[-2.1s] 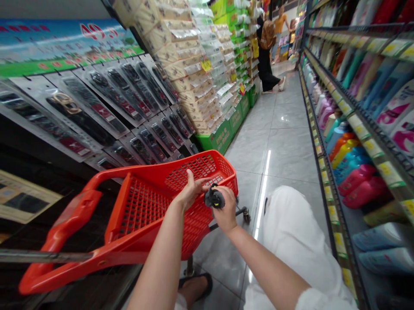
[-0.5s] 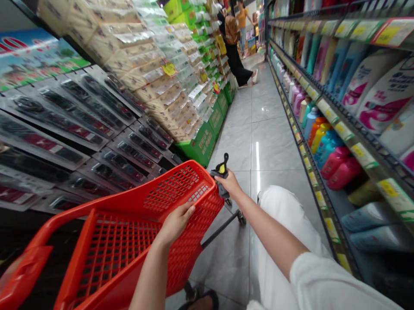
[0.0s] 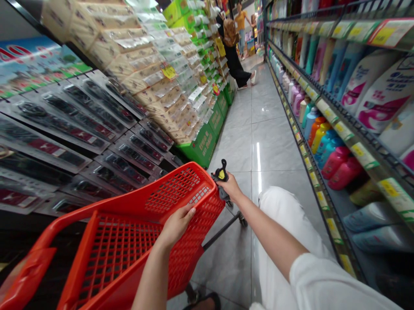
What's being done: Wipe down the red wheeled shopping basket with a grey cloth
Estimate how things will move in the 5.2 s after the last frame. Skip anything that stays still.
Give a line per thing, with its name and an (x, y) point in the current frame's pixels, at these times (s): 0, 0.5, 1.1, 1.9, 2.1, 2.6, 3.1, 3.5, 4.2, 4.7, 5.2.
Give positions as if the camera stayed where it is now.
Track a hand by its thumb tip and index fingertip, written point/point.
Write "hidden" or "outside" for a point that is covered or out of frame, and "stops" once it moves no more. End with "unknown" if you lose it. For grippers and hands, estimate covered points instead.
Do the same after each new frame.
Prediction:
red wheeled shopping basket: (146, 231) (147, 230) (146, 235) (147, 235) (147, 235) (147, 236) (129, 251) (141, 248) (147, 237) (150, 233) (153, 219)
grey and yellow cloth: (222, 179) (228, 198) (226, 196) (230, 199) (228, 209) (226, 203) (215, 193) (176, 234) (186, 213) (188, 211) (223, 176)
left hand: (197, 208)/(200, 209) (196, 206)/(199, 207) (197, 206)/(199, 208) (197, 207)/(200, 208) (197, 207)/(200, 208) (196, 206)/(199, 208) (180, 226)/(185, 228) (120, 282)/(117, 294) (157, 242)/(157, 249) (141, 265)/(152, 259) (155, 233)/(156, 236)
right hand: (217, 182)/(216, 176) (222, 194)/(224, 189) (219, 196)/(222, 191) (226, 199)/(230, 195) (224, 206)/(227, 201) (220, 200)/(224, 195) (216, 196)/(208, 187) (184, 240)/(168, 226) (198, 214)/(180, 205) (197, 215)/(182, 202) (221, 172)/(222, 167)

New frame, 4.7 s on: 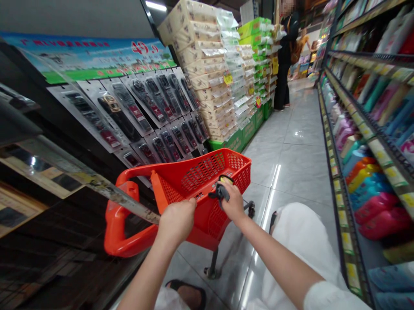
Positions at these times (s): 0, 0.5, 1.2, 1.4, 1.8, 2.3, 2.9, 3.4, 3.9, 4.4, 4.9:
red wheeled shopping basket: (195, 191) (199, 183) (201, 182) (199, 184) (204, 180) (206, 179) (210, 178) stops
grey and yellow cloth: (221, 189) (253, 175) (228, 183) (250, 168) (227, 190) (251, 165) (250, 164) (244, 185) (241, 190) (236, 194) (228, 206)
left hand: (188, 209)/(192, 210) (199, 192)/(196, 197) (198, 192)/(197, 196) (196, 198)/(195, 202) (206, 189)/(201, 196) (212, 192)/(203, 199) (211, 191)/(201, 200) (214, 190)/(205, 197) (208, 187)/(206, 194) stops
right hand: (227, 195)/(219, 181) (252, 171)/(254, 168) (232, 187)/(225, 178) (252, 168)/(248, 161) (232, 189)/(228, 179) (254, 158)/(251, 154) (252, 162)/(255, 156) (246, 180)/(247, 176) (242, 184)/(243, 180) (236, 192)/(240, 187) (228, 208)/(230, 199)

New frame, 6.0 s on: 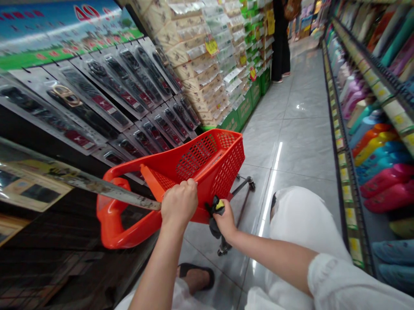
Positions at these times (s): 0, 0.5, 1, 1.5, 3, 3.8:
grey and yellow cloth: (216, 212) (225, 196) (229, 187) (231, 182) (242, 157) (230, 176)
right hand: (217, 214)/(218, 203) (226, 194)/(228, 187) (230, 185)/(231, 178) (232, 178)/(232, 172) (241, 158)/(241, 153) (234, 166)/(232, 163)

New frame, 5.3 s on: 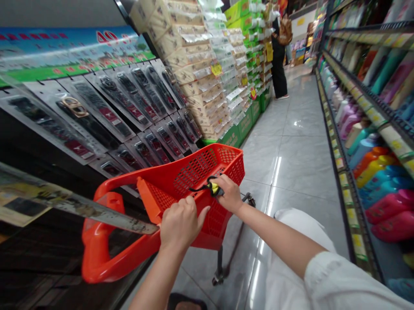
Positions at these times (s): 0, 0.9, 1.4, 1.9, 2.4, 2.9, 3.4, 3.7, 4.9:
red wheeled shopping basket: (191, 189) (190, 189) (191, 193) (177, 213) (144, 258) (125, 292) outside outside outside
grey and yellow cloth: (214, 187) (208, 197) (234, 174) (215, 211) (165, 237) (132, 278) (182, 236) (135, 258) (149, 262)
left hand: (208, 206)/(190, 210) (203, 201)/(189, 209) (201, 204)/(188, 212) (184, 226)/(178, 229) outside/(50, 254) outside/(38, 279) outside/(38, 282) outside/(37, 285) outside/(48, 276)
right hand: (219, 191)/(210, 181) (212, 202)/(206, 196) (233, 173)/(236, 169) (215, 208)/(215, 198) (178, 241)/(165, 222) (154, 280)/(126, 258) (185, 224)/(177, 218) (127, 258)/(137, 232) (150, 285)/(143, 279)

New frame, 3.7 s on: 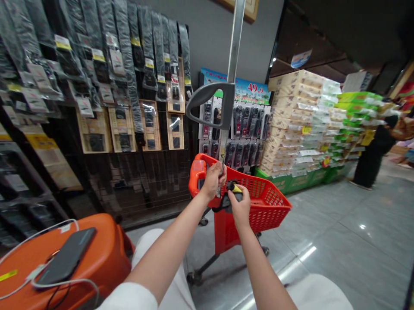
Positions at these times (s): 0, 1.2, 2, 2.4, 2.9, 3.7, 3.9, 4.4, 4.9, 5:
red wheeled shopping basket: (241, 200) (246, 199) (244, 198) (246, 197) (253, 197) (259, 193) (259, 192) (260, 190) stops
grey and yellow cloth: (232, 195) (226, 203) (224, 229) (224, 234) (242, 215) (242, 221) (245, 210) (235, 243) stops
left hand: (221, 161)/(225, 174) (225, 161)/(228, 174) (224, 160)/(229, 174) (225, 160)/(230, 174) (227, 157)/(231, 171) (231, 155)/(239, 168) (233, 155)/(240, 168) (235, 154)/(241, 168) (238, 154)/(242, 169) (239, 154)/(242, 169)
right hand: (234, 191)/(235, 185) (220, 214)/(221, 208) (223, 233)/(217, 231) (221, 239)/(216, 241) (240, 215)/(241, 210) (242, 221)/(241, 215) (241, 216)/(244, 210) (234, 239)/(236, 240) (243, 234)/(245, 233) (244, 233)/(245, 233)

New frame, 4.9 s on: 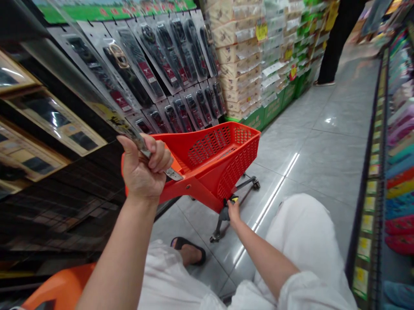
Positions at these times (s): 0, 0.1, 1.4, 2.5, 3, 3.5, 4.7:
red wheeled shopping basket: (204, 164) (206, 163) (207, 160) (208, 158) (201, 165) (189, 169) (173, 193)
grey and yellow cloth: (228, 207) (227, 208) (216, 211) (200, 174) (198, 171) (185, 179) outside
left hand: (119, 130)/(149, 154) (120, 129)/(149, 154) (123, 128)/(153, 150) (129, 126)/(158, 148) (128, 130)/(158, 149) (120, 136)/(161, 146) (115, 146)/(160, 137)
right hand: (230, 197)/(231, 195) (230, 197)/(232, 194) (217, 203)/(221, 197) (200, 183)/(202, 175) (195, 172)/(200, 171) (182, 189)/(184, 183) outside

